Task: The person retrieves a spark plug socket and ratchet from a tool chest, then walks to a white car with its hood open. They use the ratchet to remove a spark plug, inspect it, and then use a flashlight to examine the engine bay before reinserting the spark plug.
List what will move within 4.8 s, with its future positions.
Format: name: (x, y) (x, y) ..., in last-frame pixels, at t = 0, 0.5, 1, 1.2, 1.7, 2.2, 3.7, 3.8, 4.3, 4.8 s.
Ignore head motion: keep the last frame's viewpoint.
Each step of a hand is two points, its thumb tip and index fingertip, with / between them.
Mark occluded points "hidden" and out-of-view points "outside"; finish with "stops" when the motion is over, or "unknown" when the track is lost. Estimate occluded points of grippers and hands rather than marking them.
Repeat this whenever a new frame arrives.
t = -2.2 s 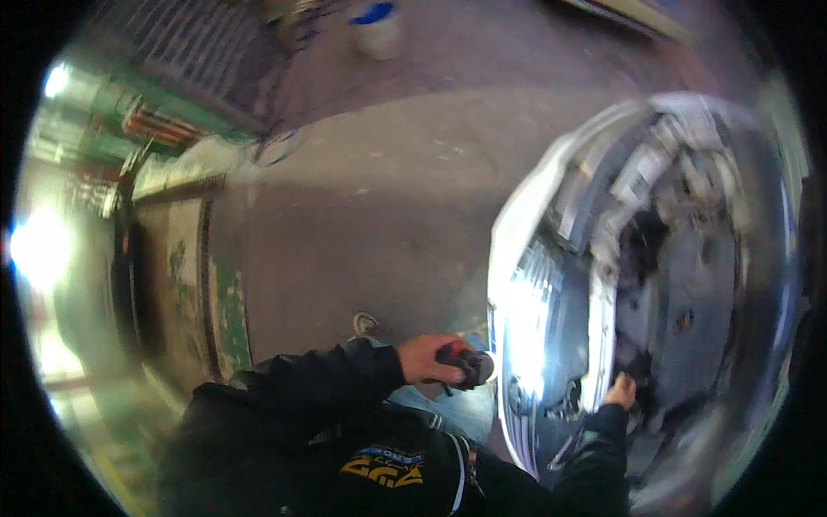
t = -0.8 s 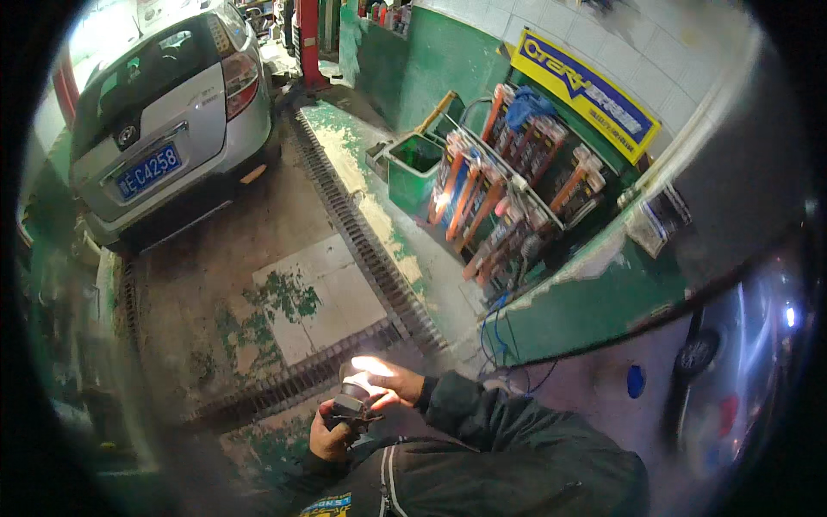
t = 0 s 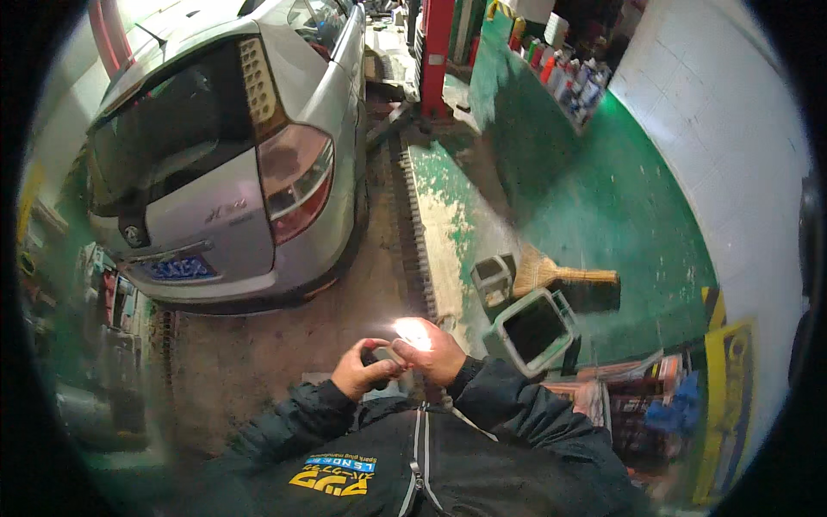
black and red flashlight: (392, 355) (413, 121) (400, 31) (396, 10) (387, 4) outside outside outside outside outside
left hand: (389, 367)/(387, 347) (409, 117)/(411, 125) (396, 31)/(398, 33) (390, 8)/(393, 11) (381, 1)/(387, 5) outside outside outside outside outside
right hand: (397, 342)/(397, 328) (511, 216)/(517, 222) (488, 144)/(492, 145) (430, 46)/(432, 46) (388, 37)/(392, 41) (403, 11)/(407, 13) outside outside outside outside

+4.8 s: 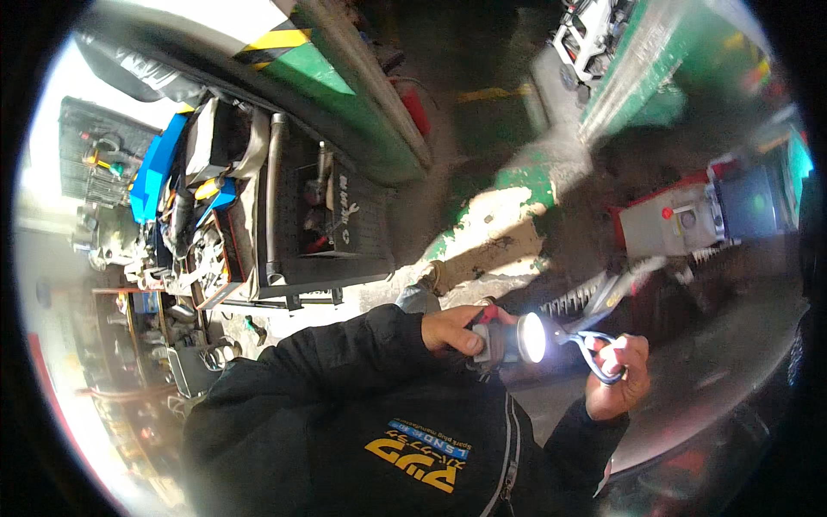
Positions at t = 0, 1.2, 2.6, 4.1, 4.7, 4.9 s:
black and red flashlight: (507, 340) (212, 344) (744, 271) hidden hidden hidden
black-handled scissors: (575, 340) (213, 312) (723, 310) hidden hidden hidden
left hand: (474, 344)/(513, 326) (203, 374)/(220, 324) (746, 273)/(738, 269) unknown
right hand: (607, 358)/(610, 353) (189, 259)/(193, 247) (740, 307)/(727, 284) unknown

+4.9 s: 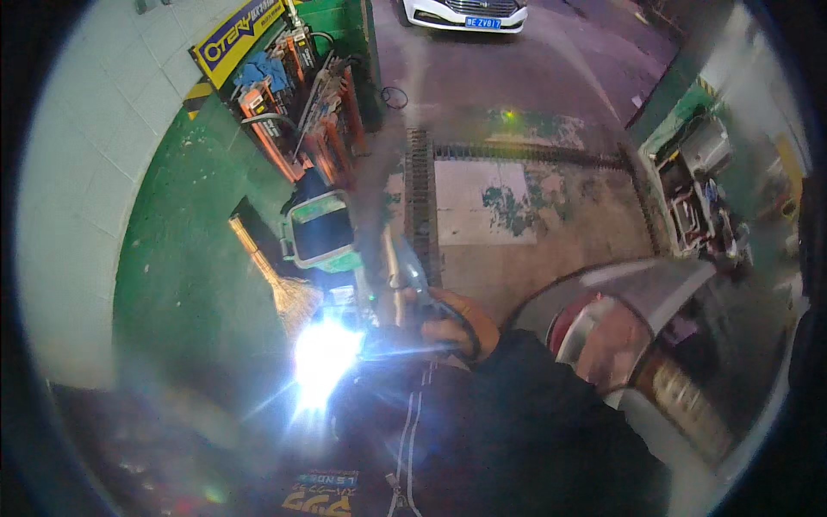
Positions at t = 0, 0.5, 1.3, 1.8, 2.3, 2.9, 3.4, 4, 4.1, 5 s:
black and red flashlight: (326, 366) (438, 87) (454, 11) outside outside outside outside outside stops
black-handled scissors: (420, 295) (527, 127) (487, 5) outside outside outside outside (474, 0) (474, 4) (474, 13)
left hand: (331, 342)/(352, 326) (425, 92)/(443, 84) (454, 8)/(460, 13) outside outside outside outside outside stops
right hand: (434, 329)/(417, 294) (525, 127)/(520, 130) (486, 6)/(484, 8) outside/(505, 3) outside outside outside outside/(478, 0) (476, 2)/(478, 3) (476, 11)/(477, 12)

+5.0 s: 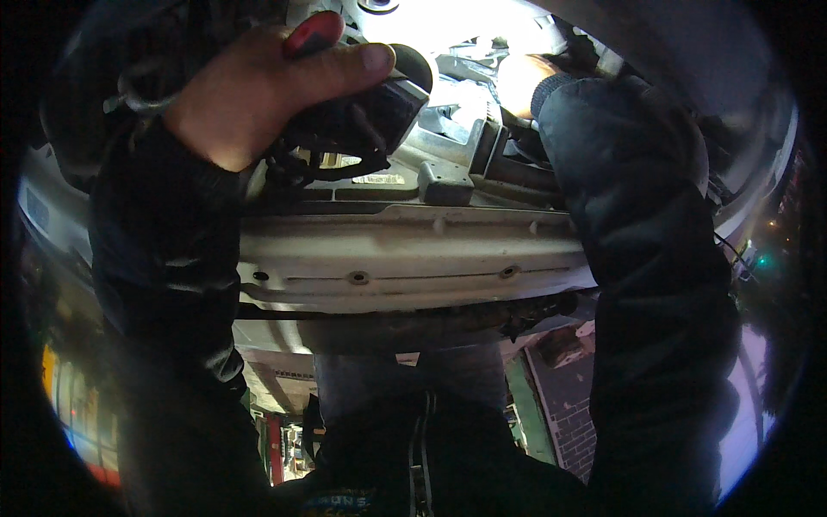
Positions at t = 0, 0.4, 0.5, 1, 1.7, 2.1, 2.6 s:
black and red flashlight: (362, 110) (363, 108) (363, 107) (370, 105) (342, 84) (345, 95) (345, 88)
black-handled scissors: (491, 84) (485, 81) (485, 81) (485, 77) (492, 86) (487, 74) (543, 102)
left hand: (387, 63)/(360, 76) (393, 72)/(360, 59) (382, 55)/(336, 49) (379, 52)/(326, 46) (356, 24)/(367, 28) (361, 29)/(388, 43) (368, 26)/(333, 26)
right hand: (504, 87)/(512, 87) (500, 87)/(507, 90) (498, 85)/(504, 88) (492, 78)/(501, 77) (497, 59)/(499, 56) (505, 67)/(505, 64) (564, 106)/(564, 100)

